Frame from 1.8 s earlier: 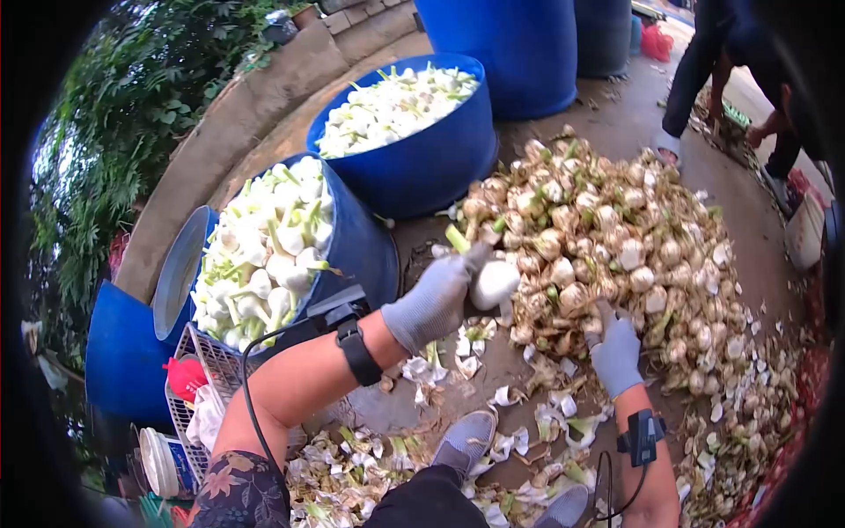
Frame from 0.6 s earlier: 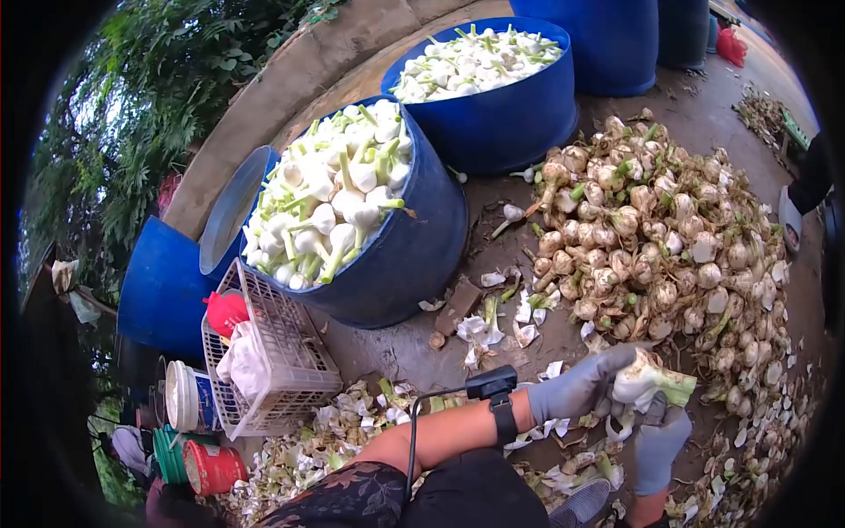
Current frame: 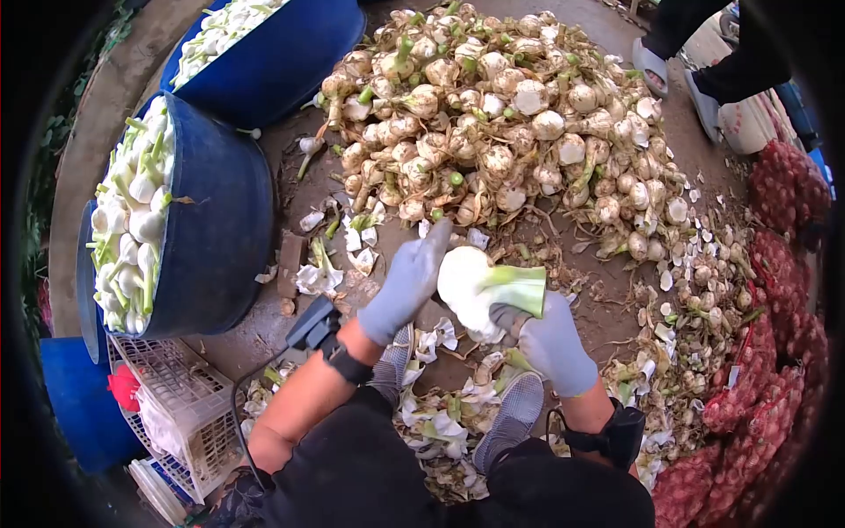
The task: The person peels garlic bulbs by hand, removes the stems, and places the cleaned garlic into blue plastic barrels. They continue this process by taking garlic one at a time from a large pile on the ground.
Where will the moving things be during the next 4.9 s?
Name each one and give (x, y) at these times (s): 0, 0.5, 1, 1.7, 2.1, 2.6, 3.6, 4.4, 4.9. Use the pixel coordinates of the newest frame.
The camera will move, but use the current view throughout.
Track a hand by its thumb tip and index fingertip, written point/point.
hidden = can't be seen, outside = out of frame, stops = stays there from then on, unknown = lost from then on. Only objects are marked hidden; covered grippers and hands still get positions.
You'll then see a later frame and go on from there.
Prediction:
large garlic bulb with green stem: (470, 279) (470, 277) (480, 316) (488, 297) (480, 288) (403, 280) hidden hidden hidden
left hand: (451, 242)/(461, 241) (485, 312)/(486, 245) (488, 359)/(502, 289) (482, 317)/(496, 257) (484, 311)/(492, 273) (396, 265)/(412, 236) (97, 204)/(93, 185) (517, 311)/(525, 268) (525, 304)/(529, 255)
right hand: (497, 304)/(487, 290) (499, 318)/(485, 300) (556, 294)/(562, 279) (521, 309)/(514, 285) (523, 299)/(531, 292) (450, 289)/(445, 265) (492, 369)/(477, 347) (538, 294)/(535, 273) (542, 282)/(526, 285)

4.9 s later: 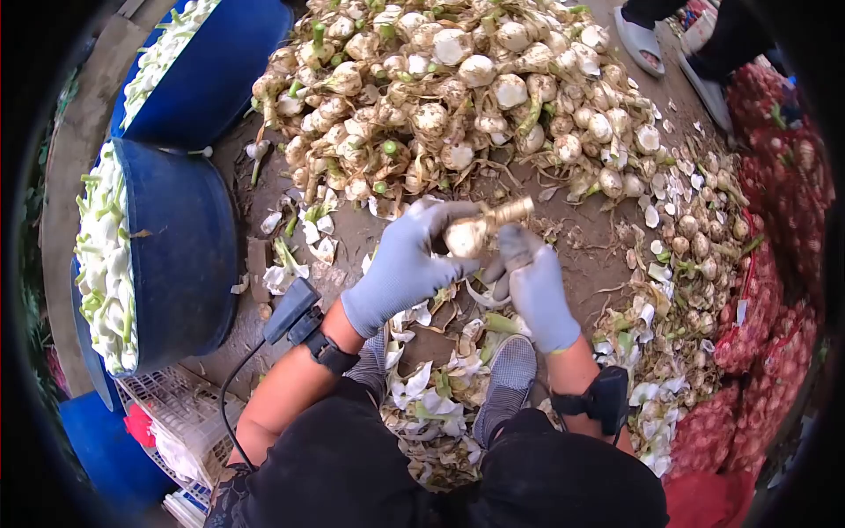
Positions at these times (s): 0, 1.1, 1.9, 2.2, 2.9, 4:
garlic bulb with long stem: (470, 236) (459, 246) (427, 237) (286, 96) hidden hidden
garlic bulb with green stem: hidden hidden hidden hidden (525, 265) (495, 258)
left hand: (476, 265)/(470, 210) (465, 269)/(456, 213) (401, 215)/(435, 210) (290, 135)/(307, 119) (513, 287)/(525, 224) (504, 292)/(498, 228)
right hand: (493, 238)/(480, 245) (480, 262)/(473, 253) (492, 327)/(482, 319) (514, 300)/(505, 278) (527, 262)/(512, 250) (515, 259)/(502, 273)

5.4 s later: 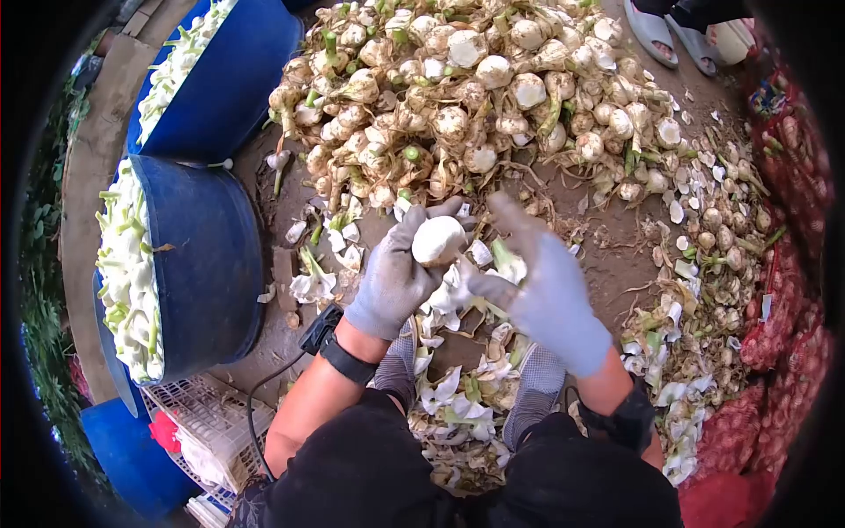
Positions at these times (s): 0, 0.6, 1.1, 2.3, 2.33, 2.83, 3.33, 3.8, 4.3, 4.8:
garlic bulb with green stem: (438, 240) (377, 197) (130, 277) hidden hidden hidden hidden hidden hidden hidden
garlic bulb with green stem: hidden hidden hidden (451, 255) (451, 254) (431, 238) (407, 265) (311, 259) (327, 268) (108, 286)
left hand: (446, 236)/(462, 219) (346, 182)/(380, 185) (122, 311)/(139, 256) (470, 293)/(455, 225) (469, 292)/(455, 222) (404, 241)/(420, 197) (411, 270)/(409, 231) (275, 242)/(304, 222) (278, 258)/(319, 235) (124, 300)/(129, 268)
right hand: (478, 255)/(494, 220) (390, 236)/(412, 201) (426, 175)/(422, 162) (473, 230)/(471, 263) (476, 232)/(472, 266) (468, 248)/(476, 229) (427, 298)/(414, 282) (469, 357)/(475, 347) (348, 300)/(345, 291) (385, 344)/(389, 317)

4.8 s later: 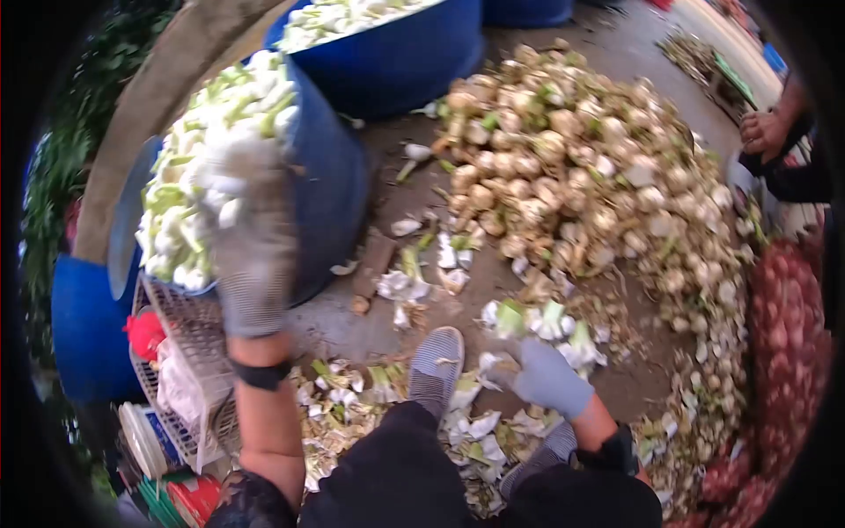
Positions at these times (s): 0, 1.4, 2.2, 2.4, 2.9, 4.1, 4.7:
garlic bulb with green stem: hidden (564, 327) (557, 324) (526, 338) (524, 336) hidden hidden
small garlic bulb: hidden (562, 296) (562, 296) (562, 296) (562, 296) (561, 325) (558, 329)
left hand: (243, 194)/(291, 167) (567, 351)/(568, 312) (563, 351)/(545, 315) (531, 302)/(522, 302) (539, 328)/(542, 332) (565, 340)/(566, 312) (561, 320)/(563, 313)
right hand: (493, 373)/(498, 350) (589, 320)/(573, 336) (571, 335)/(565, 333) (538, 362)/(532, 356) (560, 371)/(548, 360) (578, 326)/(564, 325) (569, 331)/(567, 337)

